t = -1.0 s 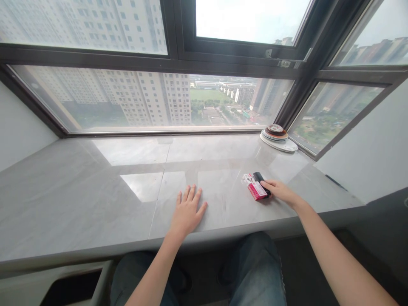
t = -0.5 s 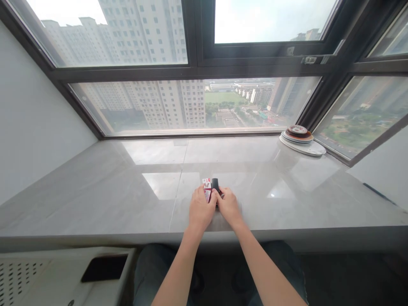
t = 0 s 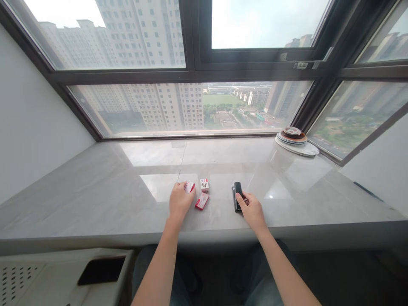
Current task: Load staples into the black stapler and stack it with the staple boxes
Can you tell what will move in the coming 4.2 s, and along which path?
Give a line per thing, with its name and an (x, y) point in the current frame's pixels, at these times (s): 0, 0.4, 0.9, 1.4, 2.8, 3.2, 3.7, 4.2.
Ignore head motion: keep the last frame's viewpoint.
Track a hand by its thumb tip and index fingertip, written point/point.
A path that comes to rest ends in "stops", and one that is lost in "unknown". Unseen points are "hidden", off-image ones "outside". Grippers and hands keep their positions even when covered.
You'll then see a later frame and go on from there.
black stapler: (238, 196) (238, 197) (235, 199) (218, 195) (226, 193) stops
red and white staple box: (202, 201) (202, 201) (204, 199) (214, 211) (222, 208) (213, 209) (213, 209) (220, 208)
red and white staple box: (189, 196) (177, 198) (175, 202) stops
left hand: (195, 188)/(191, 185) (181, 194)/(177, 192) (209, 200)/(202, 187) (218, 214)/(218, 198) (207, 215)/(209, 207) (209, 215)/(211, 202) (208, 215)/(210, 203) (204, 207)/(204, 205)
right hand: (239, 195)/(239, 194) (239, 195)/(239, 195) (236, 199)/(239, 194) (214, 196)/(214, 190) (230, 206)/(236, 211) (212, 194)/(213, 196) (205, 194)/(206, 196) (230, 204)/(231, 208)

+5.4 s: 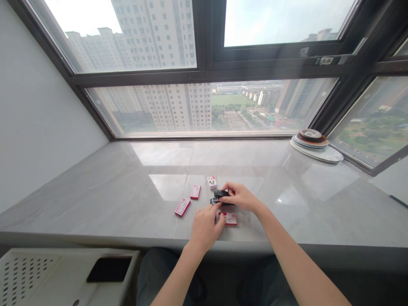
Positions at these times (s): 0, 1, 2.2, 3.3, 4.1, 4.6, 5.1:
black stapler: (222, 197) (222, 196) (233, 204) (176, 193) stops
red and white staple box: (196, 191) (198, 191) hidden hidden (165, 186) stops
small white patterned box: (212, 183) (212, 183) (212, 184) (170, 185) stops
left hand: (222, 214)/(224, 205) (202, 205)/(202, 188) (214, 195)/(215, 185) (168, 194)/(173, 186) (215, 212)/(217, 200) (218, 214)/(218, 198) (218, 214)/(218, 198)
right hand: (222, 200)/(223, 195) (224, 198)/(222, 190) (234, 201)/(233, 199) (182, 194)/(188, 184) (232, 210)/(231, 195) stops

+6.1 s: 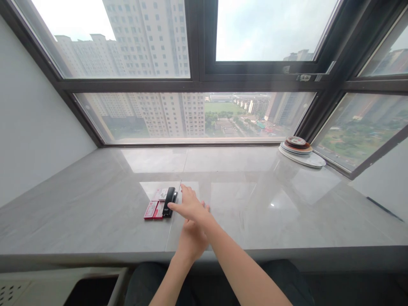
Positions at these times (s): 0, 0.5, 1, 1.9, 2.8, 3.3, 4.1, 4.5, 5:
black stapler: (170, 202) (199, 197) (217, 198) (226, 200) (226, 200) (226, 200) (226, 202) (230, 209) (230, 208)
red and white staple box: (159, 210) (159, 210) (159, 210) (192, 219) (214, 220) (224, 219) (220, 224) stops
left hand: (209, 223)/(210, 205) (202, 219)/(206, 223) (212, 221)/(213, 205) (190, 226)/(192, 218) (213, 226)/(215, 210) (212, 226)/(214, 212) (211, 211)/(208, 205) (213, 218)/(211, 212) (213, 217)/(210, 212)
right hand: (170, 204)/(181, 186) (203, 198)/(195, 190) (216, 192)/(217, 189) (230, 218)/(229, 222) (221, 219)/(219, 222) (236, 218)/(233, 216) (217, 218)/(215, 218) (215, 210)/(213, 211) (218, 213)/(217, 215)

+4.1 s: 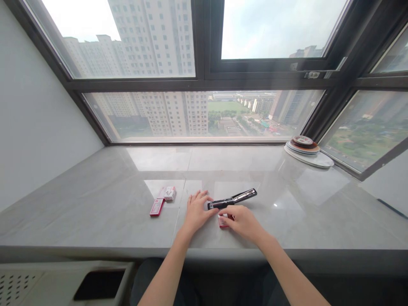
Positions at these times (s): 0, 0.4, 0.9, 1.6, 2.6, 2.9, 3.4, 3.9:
black stapler: (231, 201) (235, 208) (235, 206) (225, 206) (231, 208) (226, 207) stops
red and white staple box: (225, 222) (225, 222) (225, 222) (225, 222) (217, 215) stops
red and white staple box: (157, 207) (157, 207) (157, 207) (157, 207) (157, 207) (157, 207) (177, 217) (219, 215)
left hand: (216, 209)/(213, 203) (218, 216)/(216, 210) (218, 215)/(215, 210) (218, 215)/(216, 209) (211, 225)/(219, 206) (203, 212)/(202, 199) (180, 225)/(179, 207) (223, 227)/(225, 210)
right hand: (222, 216)/(220, 216) (221, 209)/(218, 209) (223, 211)/(222, 213) (226, 205)/(228, 201) (231, 203)/(228, 202) (227, 203)/(227, 201) stops

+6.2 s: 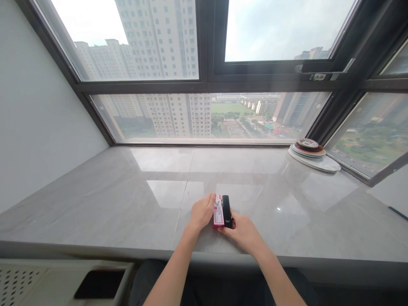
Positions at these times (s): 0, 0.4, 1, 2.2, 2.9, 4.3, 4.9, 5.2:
black stapler: (227, 211) (247, 206) (296, 201) stops
red and white staple box: (219, 229) (242, 221) (292, 214) stops
red and white staple box: (219, 217) (241, 211) (292, 205) stops
red and white staple box: (219, 225) (241, 219) (291, 211) stops
small white patterned box: (218, 201) (238, 197) (283, 192) stops
left hand: (214, 196)/(217, 200) (236, 194)/(232, 191) (285, 188)/(272, 183) (209, 211)/(204, 194) (209, 212)/(203, 196) (207, 212)/(203, 196) (217, 217)/(211, 199) (217, 217)/(211, 199)
right hand: (222, 229)/(221, 213) (245, 223)/(244, 218) (294, 214)/(293, 210) (237, 216)/(237, 199) (236, 218)/(236, 201) (236, 217)/(236, 200) (235, 216)/(235, 201) (260, 205)/(257, 195)

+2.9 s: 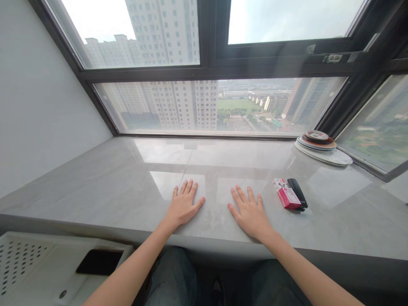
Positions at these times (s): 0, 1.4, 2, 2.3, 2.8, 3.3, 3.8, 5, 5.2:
black stapler: (298, 194) (298, 194) (298, 194) (298, 194) (280, 189) (225, 190) (241, 197) (238, 195) (223, 194)
red and white staple box: (289, 207) (289, 207) (289, 207) (289, 207) (272, 204) (242, 201) (212, 199) (216, 204) (217, 210)
red and white staple box: (291, 197) (291, 197) (291, 197) (291, 197) (274, 194) (212, 193) (196, 179) (178, 198) (178, 198)
red and white staple box: (289, 203) (289, 203) (289, 203) (289, 203) (272, 200) (236, 191) (200, 181) (193, 181) (193, 181)
small white patterned box: (280, 184) (280, 184) (280, 184) (280, 184) (265, 180) (211, 177) (210, 167) stops
left hand: (203, 199)/(198, 184) (201, 199)/(198, 183) (211, 204)/(206, 186) (211, 203)/(206, 186) (210, 203)/(206, 187) (216, 191)/(206, 181) (201, 183)/(195, 174) (219, 207)/(216, 198) (220, 218)/(222, 202)
right hand: (231, 206)/(233, 189) (231, 205)/(232, 189) (230, 203)/(232, 189) (256, 192)/(254, 182) (276, 188)/(278, 183) (224, 187)/(226, 183) (240, 193)/(242, 189) (238, 196)/(238, 191) (226, 195)/(222, 189)

